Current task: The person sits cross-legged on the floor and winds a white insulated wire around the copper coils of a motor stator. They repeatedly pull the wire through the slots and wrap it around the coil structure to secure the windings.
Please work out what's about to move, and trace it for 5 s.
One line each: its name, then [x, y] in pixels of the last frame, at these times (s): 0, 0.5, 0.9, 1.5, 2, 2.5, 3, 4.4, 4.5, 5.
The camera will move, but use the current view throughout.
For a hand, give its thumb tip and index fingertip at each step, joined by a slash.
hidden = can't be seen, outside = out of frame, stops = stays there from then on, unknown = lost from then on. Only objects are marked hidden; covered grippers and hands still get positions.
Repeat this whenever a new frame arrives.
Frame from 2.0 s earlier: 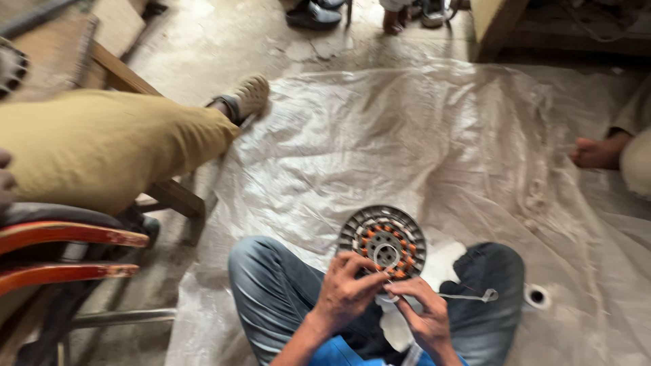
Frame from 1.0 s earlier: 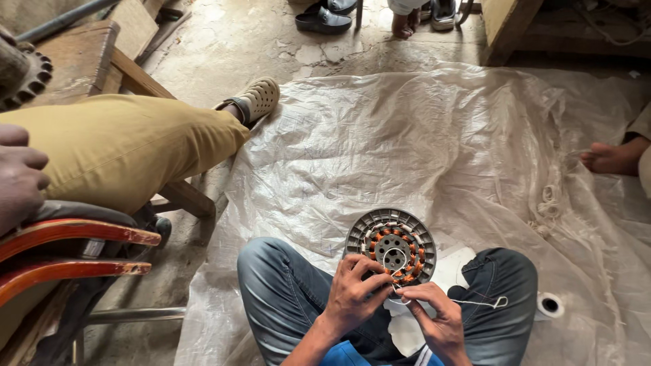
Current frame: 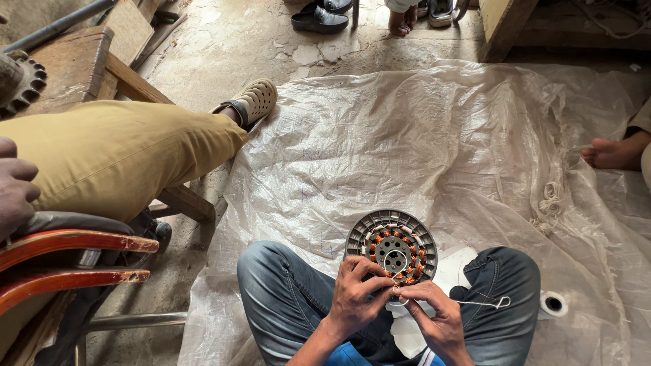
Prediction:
left hand: [392, 293]/[390, 284] [214, 338]/[268, 256] [373, 279]/[382, 276] [205, 245]/[292, 242] [110, 165]/[154, 71] outside [391, 331]/[397, 316] [389, 296]/[393, 284] [395, 296]/[395, 284] [390, 291]/[388, 277]

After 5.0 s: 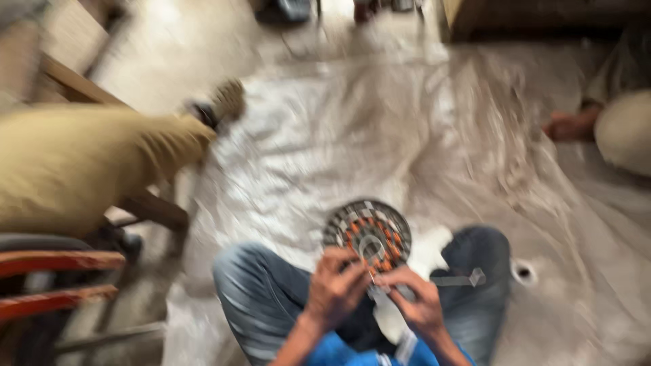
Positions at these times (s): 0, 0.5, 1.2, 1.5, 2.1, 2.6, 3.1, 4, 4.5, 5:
white insulated wire: [372, 272] [375, 276] [383, 283] [377, 264] [386, 287] [362, 282] [367, 284] [385, 307] [447, 297] [380, 311]
left hand: [367, 279]/[364, 266] [363, 295]/[363, 274] [349, 238]/[364, 218] [361, 275]/[360, 263] [378, 296]/[374, 287] [369, 307]/[365, 294] [369, 299]/[367, 290] stops
right hand: [383, 287]/[382, 280] [389, 295]/[391, 289] [391, 295]/[390, 289] [392, 282]/[390, 275] [397, 301]/[397, 296] [374, 279]/[372, 275] [366, 268]/[365, 261] [411, 330]/[409, 320] [534, 291]/[538, 283] [387, 322]/[387, 312]

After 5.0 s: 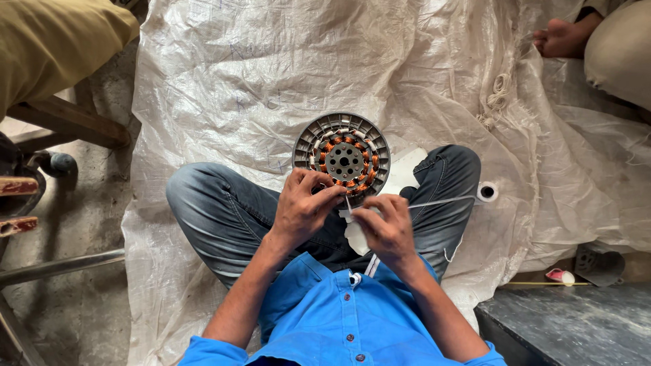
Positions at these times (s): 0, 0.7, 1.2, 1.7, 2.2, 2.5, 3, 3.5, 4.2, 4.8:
white insulated wire: [352, 211] [336, 225] [356, 241] [425, 228] [414, 233] [377, 231] [344, 225] [362, 226] [342, 216] [343, 209]
left hand: [340, 202]/[342, 191] [335, 196]/[333, 189] [347, 235]/[356, 226] [355, 251]/[352, 246] [365, 252]/[366, 229] [386, 236]/[381, 238] [384, 260]/[370, 261] [367, 238]/[366, 217] [336, 223]/[332, 222] [335, 217]/[325, 211]
right hand: [357, 220]/[359, 212] [339, 239]/[335, 234] [358, 251]/[358, 245] [559, 195]/[564, 203] [521, 195]/[523, 174] [387, 228]/[378, 200] [437, 189]/[435, 178] [366, 235]/[367, 225] [358, 229]/[360, 223] [366, 197]/[368, 193]

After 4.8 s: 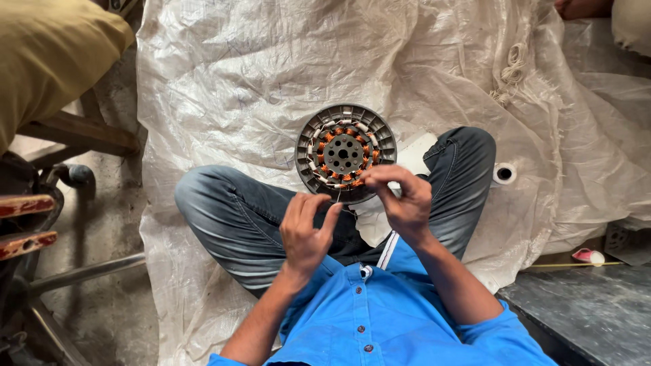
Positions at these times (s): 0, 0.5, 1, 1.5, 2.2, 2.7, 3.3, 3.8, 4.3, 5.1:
white insulated wire: [346, 198] [337, 191] [339, 188] [346, 202] [337, 206] [338, 231] [388, 193] [354, 215] [348, 188] [344, 179]
left hand: [338, 207]/[327, 201] [334, 198]/[329, 196] [335, 194]/[334, 186] [348, 200]/[336, 195] [340, 225]/[335, 220] [368, 264]/[372, 253] [342, 238]/[358, 240] [349, 232]/[368, 227] [345, 177]/[350, 174] [339, 192]/[334, 183]
right hand: [369, 184]/[370, 180] [356, 171]/[358, 165] [342, 170]/[343, 160] [344, 171]/[346, 162] [348, 214]/[347, 188] [344, 286]/[328, 275] [507, 209]/[505, 199] [479, 169]/[480, 169] [353, 204]/[352, 198] [347, 190]/[350, 185]

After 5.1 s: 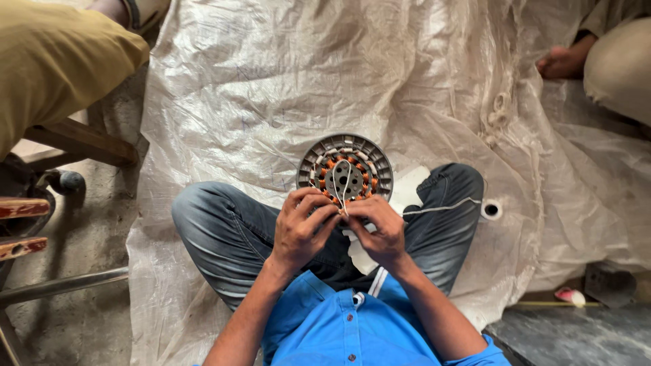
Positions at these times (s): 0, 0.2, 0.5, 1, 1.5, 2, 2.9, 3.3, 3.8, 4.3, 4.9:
white insulated wire: [344, 205] [338, 195] [338, 196] [339, 197] [348, 266] [349, 222] [348, 248] [344, 254] [360, 282] [413, 256] [410, 243]
left hand: [338, 217]/[335, 208] [336, 219]/[335, 209] [336, 217]/[333, 207] [335, 220]/[339, 205] [340, 220]/[341, 206] [341, 221]/[344, 207] [342, 217]/[343, 207] [335, 220]/[338, 210] [343, 249]/[352, 235] [346, 274]/[344, 274] [339, 264]/[336, 256]
right hand: [346, 216]/[349, 211] [346, 201]/[347, 195] [343, 195]/[345, 187] [348, 201]/[352, 189] [355, 270]/[358, 260] [344, 232]/[351, 225] [352, 266]/[343, 261] [349, 269]/[341, 262] [375, 307]/[367, 301] [543, 239]/[536, 229] [536, 228]/[520, 219]

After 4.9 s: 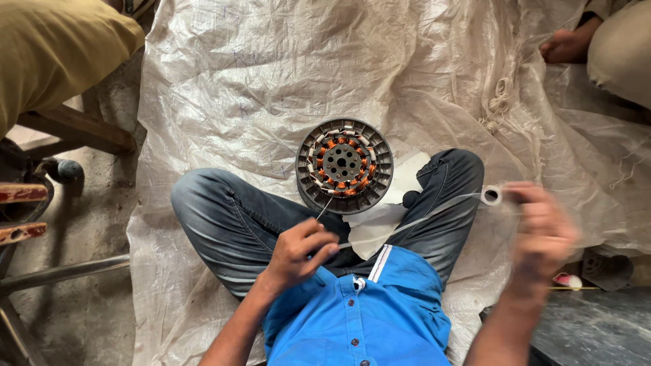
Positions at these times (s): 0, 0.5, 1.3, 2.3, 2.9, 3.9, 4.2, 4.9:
white insulated wire: [407, 226] [341, 232] [354, 218] [345, 226] [336, 202] [327, 200] [335, 200] [333, 197]
left hand: [336, 248]/[333, 240] [340, 229]/[340, 217] [334, 225]/[338, 217] [321, 222]/[324, 227] [328, 209]/[320, 205] [319, 202]/[314, 194] [332, 211]/[336, 203] [329, 206]/[324, 203]
right hand: [534, 209]/[518, 200] [354, 239]/[347, 231] [371, 222]/[374, 212] [353, 228]/[358, 222] [353, 189]/[357, 185] [339, 179]/[342, 173] stops

